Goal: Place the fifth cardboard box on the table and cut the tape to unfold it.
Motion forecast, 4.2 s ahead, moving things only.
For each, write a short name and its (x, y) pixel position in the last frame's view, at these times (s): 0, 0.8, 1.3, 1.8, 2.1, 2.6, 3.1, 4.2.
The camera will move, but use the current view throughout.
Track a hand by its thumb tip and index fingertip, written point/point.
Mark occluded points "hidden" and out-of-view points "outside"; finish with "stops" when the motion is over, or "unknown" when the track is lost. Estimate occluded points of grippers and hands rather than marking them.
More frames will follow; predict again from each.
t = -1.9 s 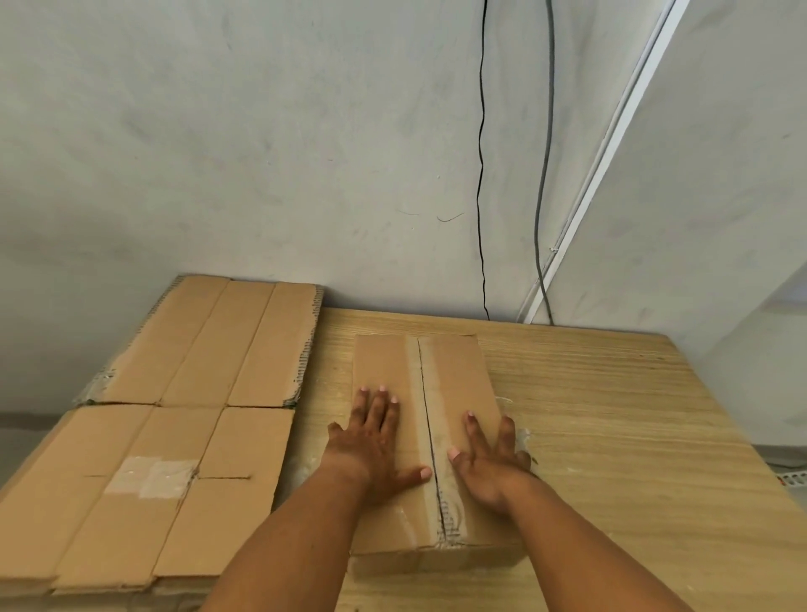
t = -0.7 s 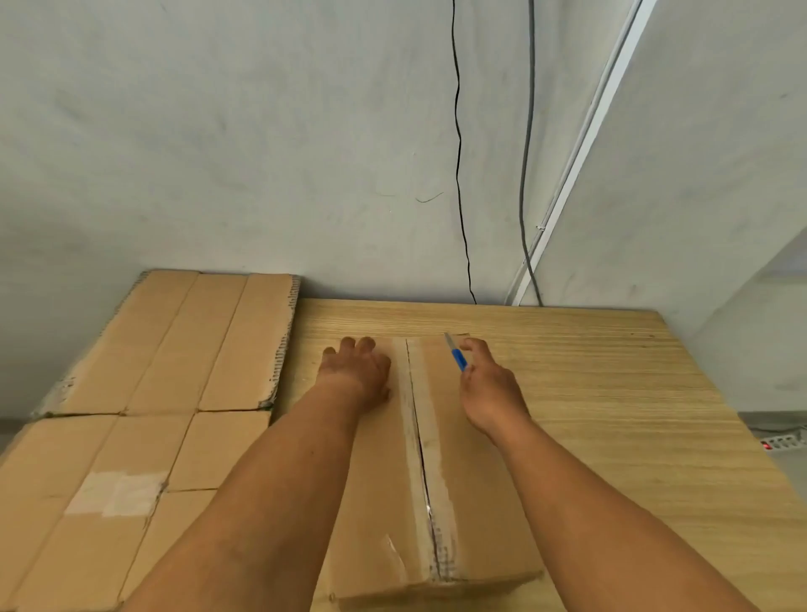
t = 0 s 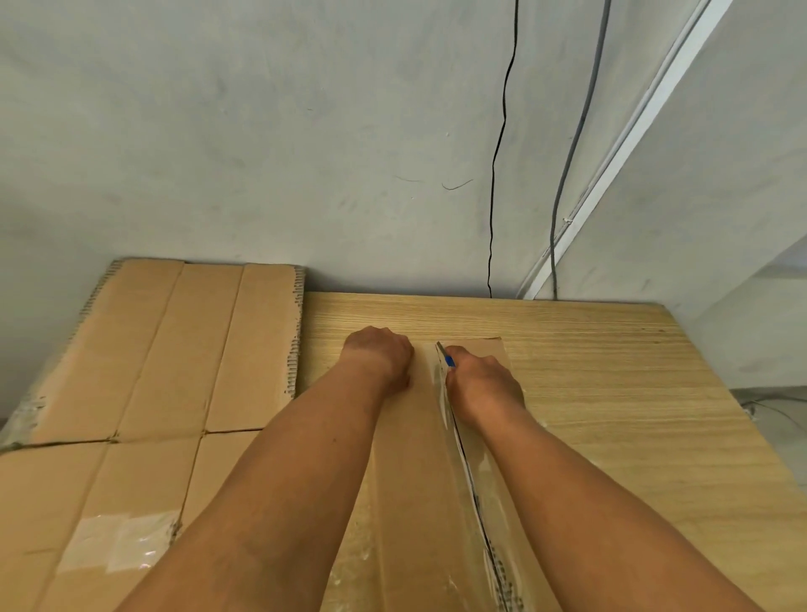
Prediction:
brown cardboard box with red and white printed interior: (454, 473) (456, 476) (452, 481) (451, 482) (461, 481) (481, 517) (485, 514) (485, 526)
blue utility knife: (449, 360) (445, 360) (452, 405) hidden hidden hidden hidden outside
left hand: (404, 371)/(398, 350) (400, 359)/(397, 347) (404, 365)/(398, 349) (427, 412)/(418, 385) (439, 511)/(436, 404) outside/(440, 545) outside/(437, 529) outside/(494, 547)
right hand: (458, 364)/(445, 345) (457, 368)/(442, 354) (466, 420)/(452, 404) (499, 502)/(485, 471) (535, 601)/(506, 555) outside outside outside

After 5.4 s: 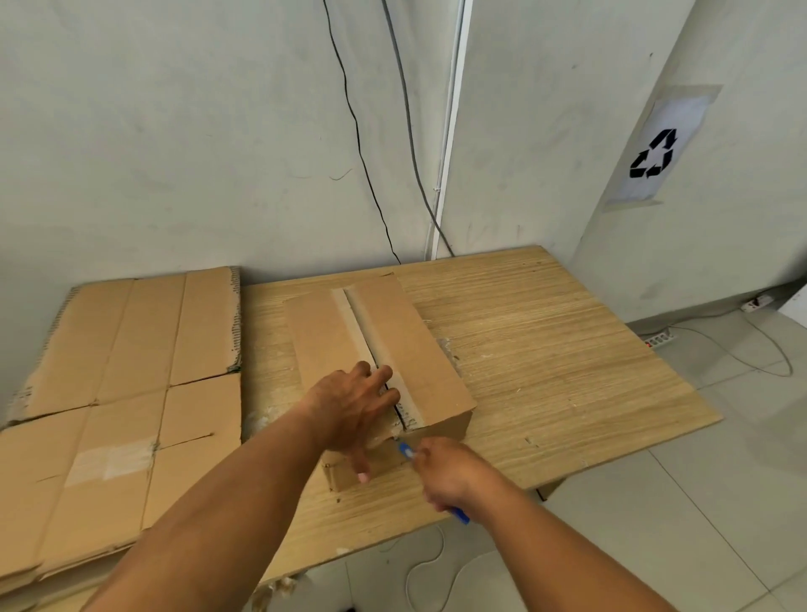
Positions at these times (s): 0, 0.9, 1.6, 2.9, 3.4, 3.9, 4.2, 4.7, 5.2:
brown cardboard box with red and white printed interior: (376, 376) (379, 367) (400, 394) (397, 355) (414, 349) (412, 359) (400, 366) stops
blue utility knife: (426, 474) (474, 425) (510, 394) (546, 402) (513, 388) (522, 416) (536, 407) (490, 442) (506, 426)
left hand: (370, 478)/(394, 387) (413, 381)/(389, 382) (427, 478)/(427, 378) (453, 445)/(459, 358) (417, 452)/(461, 366) (444, 444)/(454, 370) (468, 388)/(420, 377) (444, 376)/(409, 376) (437, 374)/(414, 376)
right hand: (420, 456)/(414, 467) (473, 428)/(476, 428) (493, 408)/(508, 387) (551, 406)/(548, 423) (521, 391)/(525, 400) (531, 420)/(538, 431) (534, 416)/(544, 419) (494, 441)/(500, 443) (511, 427)/(516, 428)

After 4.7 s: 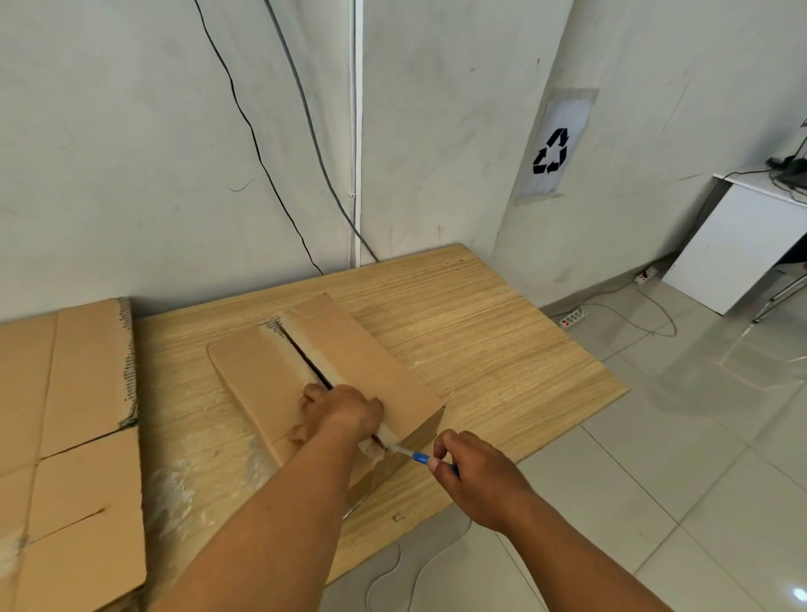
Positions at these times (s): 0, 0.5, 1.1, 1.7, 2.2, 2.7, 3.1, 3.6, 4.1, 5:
brown cardboard box with red and white printed interior: (328, 394) (326, 392) (297, 400) (319, 373) (290, 396) (275, 401) (303, 416) (304, 403) (302, 393) (298, 379)
blue utility knife: (425, 459) (443, 437) (409, 392) (424, 435) stops
left hand: (374, 394)/(338, 398) (368, 392)/(345, 396) (300, 422)/(291, 390) (318, 401)/(300, 376) (187, 458)/(189, 404) (224, 423)/(217, 412) (298, 383)/(273, 346) (252, 338)/(241, 308) (182, 381)/(122, 413) (209, 304)/(179, 305)
right hand: (430, 456)/(436, 457) (446, 438)/(451, 436) (407, 392)/(407, 381) (428, 359)/(438, 309) (355, 416)/(332, 381) (277, 398)/(292, 394) (334, 493)/(333, 472) (329, 487)/(330, 467) (326, 488)/(325, 469) (248, 282)/(238, 265)

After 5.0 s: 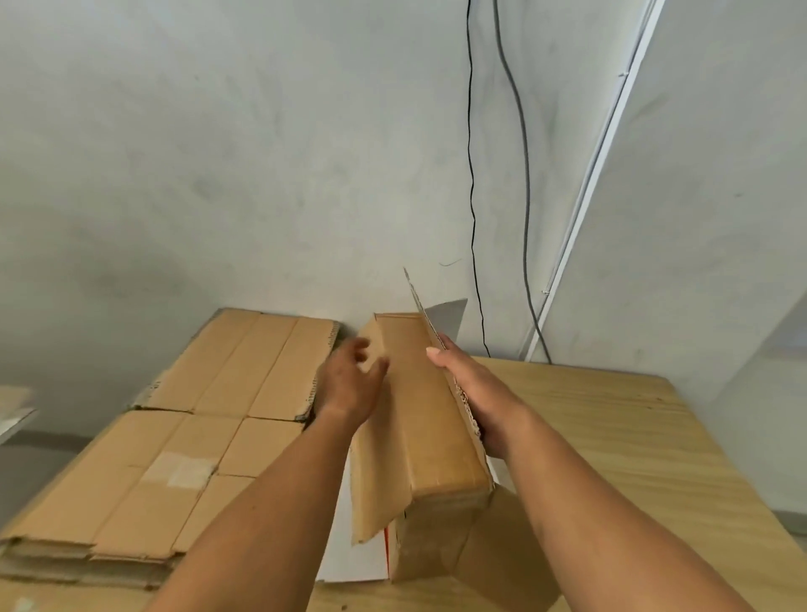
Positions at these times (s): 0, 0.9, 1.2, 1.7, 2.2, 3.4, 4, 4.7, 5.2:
brown cardboard box with red and white printed interior: (429, 454) (429, 461) (425, 457) (421, 433) (427, 413) (408, 438) (397, 447) (396, 479) (401, 491)
left hand: (387, 356)/(367, 348) (363, 404)/(373, 424) (427, 520)/(404, 524) (386, 296)/(400, 340) (423, 324)/(425, 343) (379, 406)/(332, 395) (364, 434)/(374, 404) (375, 503)/(369, 442) (387, 511)/(330, 429)
right hand: (422, 352)/(420, 334) (430, 362)/(435, 346) (419, 355)/(427, 337) (428, 352)/(431, 330) (439, 339)/(447, 324) (457, 412)/(478, 430) (464, 454)/(458, 424) (423, 513)/(438, 456) (439, 520)/(463, 447)

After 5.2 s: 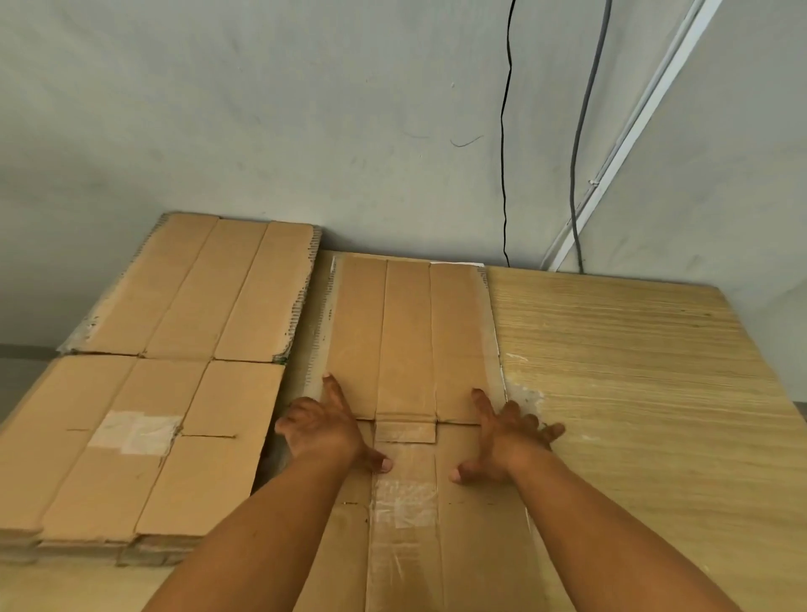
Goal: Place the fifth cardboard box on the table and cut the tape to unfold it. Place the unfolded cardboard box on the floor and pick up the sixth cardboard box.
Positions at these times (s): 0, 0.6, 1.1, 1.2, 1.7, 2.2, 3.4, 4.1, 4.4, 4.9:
brown cardboard box with red and white printed interior: (406, 442) (416, 427) (385, 430) (333, 416) (96, 364) (127, 368) hidden hidden hidden hidden
left hand: (391, 466)/(318, 372) (347, 377)/(320, 385) (301, 328)/(262, 333) (256, 309)/(209, 318) (62, 297)/(59, 306) (82, 332)/(81, 334) outside outside outside outside
right hand: (450, 475)/(478, 386) (472, 401)/(515, 352) (486, 335)/(505, 315) (453, 316)/(472, 295) (268, 318)/(301, 294) (258, 350)/(298, 330) outside outside outside outside

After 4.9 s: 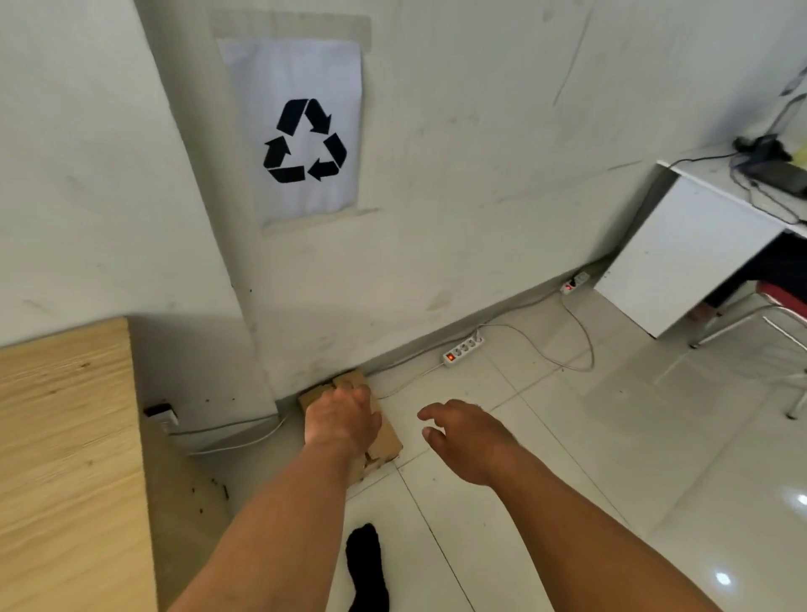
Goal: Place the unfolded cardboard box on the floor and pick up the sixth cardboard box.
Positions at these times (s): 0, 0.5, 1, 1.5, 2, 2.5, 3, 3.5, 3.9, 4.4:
brown cardboard box with torn seam: (353, 429) (353, 429) (353, 429) (353, 423) (360, 410) (363, 344) (373, 322) (190, 490) hidden hidden
left hand: (380, 408)/(363, 395) (364, 356)/(348, 351) (353, 411)/(339, 402) (337, 438)/(311, 447) (338, 413)/(319, 431) (332, 349)/(313, 369) (321, 328)/(296, 363) (42, 569)/outside unknown
right hand: (424, 424)/(417, 408) (397, 351)/(389, 347) (370, 395)/(364, 390) (373, 424)/(372, 406) (375, 405)/(375, 392) (381, 339)/(381, 323) (387, 307)/(379, 282) (214, 437)/(190, 367) unknown

